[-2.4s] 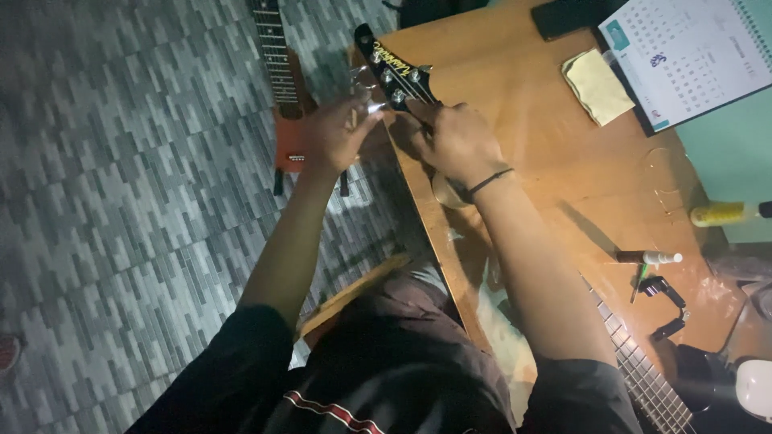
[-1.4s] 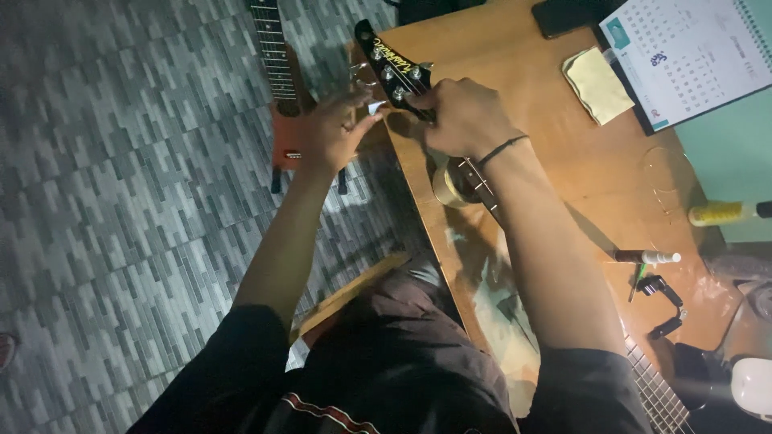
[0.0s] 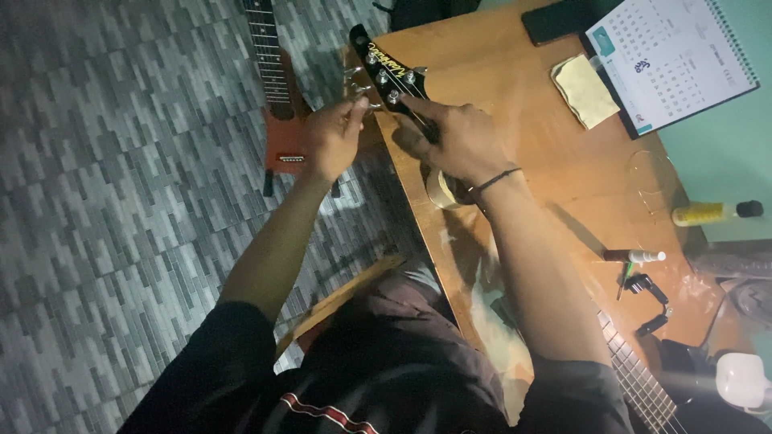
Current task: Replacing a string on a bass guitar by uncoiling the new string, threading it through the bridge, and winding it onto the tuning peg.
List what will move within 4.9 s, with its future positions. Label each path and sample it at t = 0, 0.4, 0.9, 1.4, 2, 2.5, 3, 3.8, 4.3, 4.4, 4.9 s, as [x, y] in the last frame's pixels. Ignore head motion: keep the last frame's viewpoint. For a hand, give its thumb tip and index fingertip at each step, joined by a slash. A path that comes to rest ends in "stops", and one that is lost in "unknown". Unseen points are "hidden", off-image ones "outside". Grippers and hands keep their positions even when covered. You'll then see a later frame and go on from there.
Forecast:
left hand: [366, 102]/[364, 121] [373, 113]/[362, 103] [478, 186]/[479, 170] [637, 387]/[631, 379] outside [652, 400]/[635, 385] [639, 384]/[632, 375] outside outside outside outside
right hand: [418, 145]/[406, 98] [452, 170]/[455, 134] [515, 248]/[522, 242] outside outside outside outside outside outside outside outside

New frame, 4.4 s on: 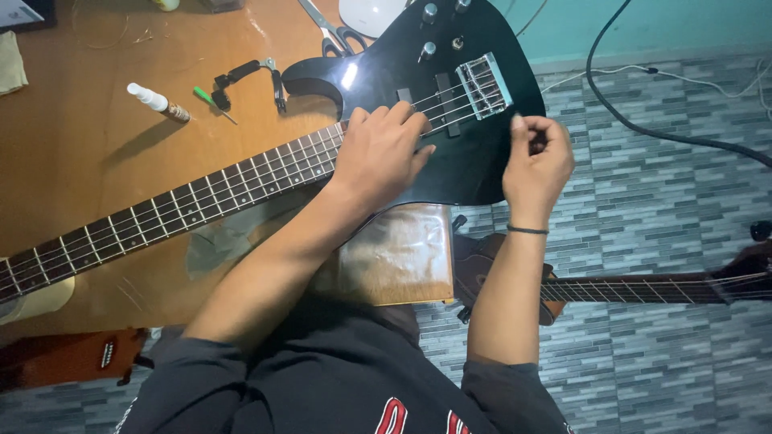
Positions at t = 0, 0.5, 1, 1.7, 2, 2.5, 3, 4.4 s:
left hand: [425, 149]/[418, 133] [398, 153]/[400, 142] [287, 189]/[281, 180] outside outside outside outside outside
right hand: [523, 120]/[522, 125] [560, 176]/[624, 142] [316, 184]/[306, 174] outside outside outside outside outside

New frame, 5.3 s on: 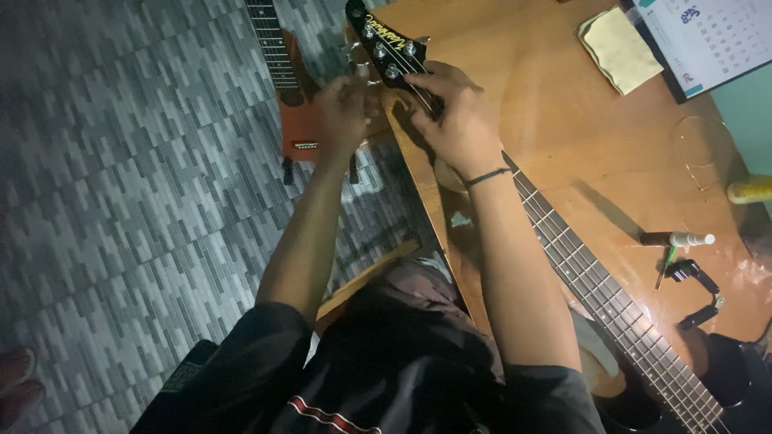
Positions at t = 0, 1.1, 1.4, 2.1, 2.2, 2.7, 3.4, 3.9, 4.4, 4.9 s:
left hand: [364, 69]/[373, 90] [361, 81]/[372, 102] [376, 95]/[363, 77] [377, 91]/[365, 77] [372, 87]/[372, 81] [369, 97]/[368, 94] [367, 63]/[367, 101] [372, 73]/[366, 101] [482, 166]/[483, 132] [434, 116]/[448, 81]
right hand: [415, 109]/[407, 77] [417, 114]/[410, 77] [415, 111]/[409, 77] [420, 115]/[411, 76] [416, 111]/[409, 77] [415, 109]/[410, 78] [417, 114]/[409, 78] [435, 138]/[419, 83] [494, 230]/[520, 173] [513, 220]/[532, 184]

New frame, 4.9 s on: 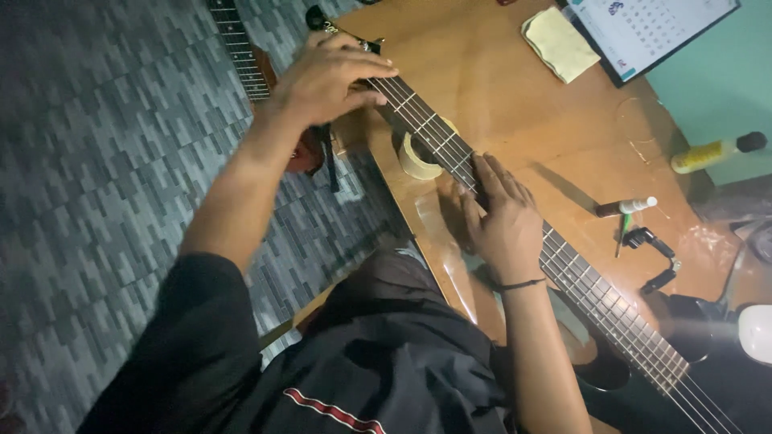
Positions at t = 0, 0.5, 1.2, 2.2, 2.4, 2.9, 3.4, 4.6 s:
left hand: [385, 102]/[396, 71] [368, 95]/[392, 70] [449, 163]/[459, 129] [640, 421]/[674, 373] outside/[706, 399] [617, 403]/[654, 335] [533, 281]/[551, 231] [326, 71]/[327, 100]
right hand: [463, 190]/[477, 156] [459, 182]/[475, 150] [450, 207]/[484, 157] [691, 430]/[752, 428] outside [651, 398]/[717, 397] [533, 295]/[581, 269] [386, 122]/[387, 75]

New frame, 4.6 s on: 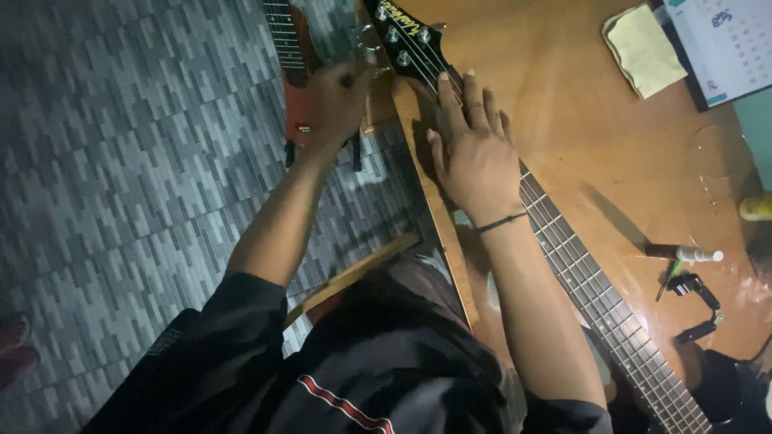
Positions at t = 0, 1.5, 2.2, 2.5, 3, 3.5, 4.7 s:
left hand: [373, 60]/[369, 91] [369, 61]/[372, 87] [355, 44]/[369, 67] [354, 45]/[367, 70] [353, 30]/[344, 25] [350, 26]/[354, 51] [347, 51]/[356, 80]
right hand: [434, 131]/[444, 77] [429, 146]/[429, 77] [427, 146]/[428, 78] [425, 138]/[427, 75] [427, 142]/[430, 79] [429, 141]/[429, 77] [438, 153]/[445, 89]

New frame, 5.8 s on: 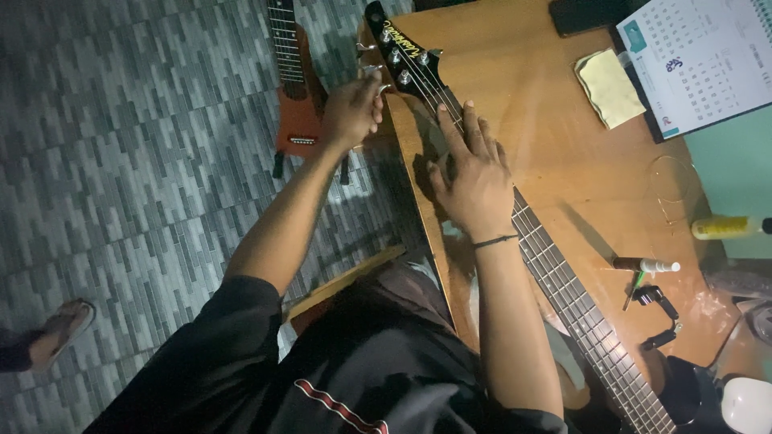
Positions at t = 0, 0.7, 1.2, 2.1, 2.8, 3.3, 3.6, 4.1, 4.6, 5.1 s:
left hand: [377, 79]/[381, 108] [362, 45]/[362, 71] [359, 42]/[354, 62] [355, 40]/[366, 42] [374, 60]/[382, 69] [374, 97]/[377, 68] [363, 77]/[380, 89] [401, 118]/[368, 79] [397, 65]/[350, 43] [450, 151]/[412, 111]
right hand: [433, 164]/[443, 108] [431, 168]/[442, 109] [431, 166]/[441, 107] [432, 166]/[442, 109] [430, 164]/[442, 105] [432, 164]/[443, 106] [431, 163]/[443, 105] [435, 167]/[441, 106] [434, 166]/[445, 106] [465, 215]/[502, 167]

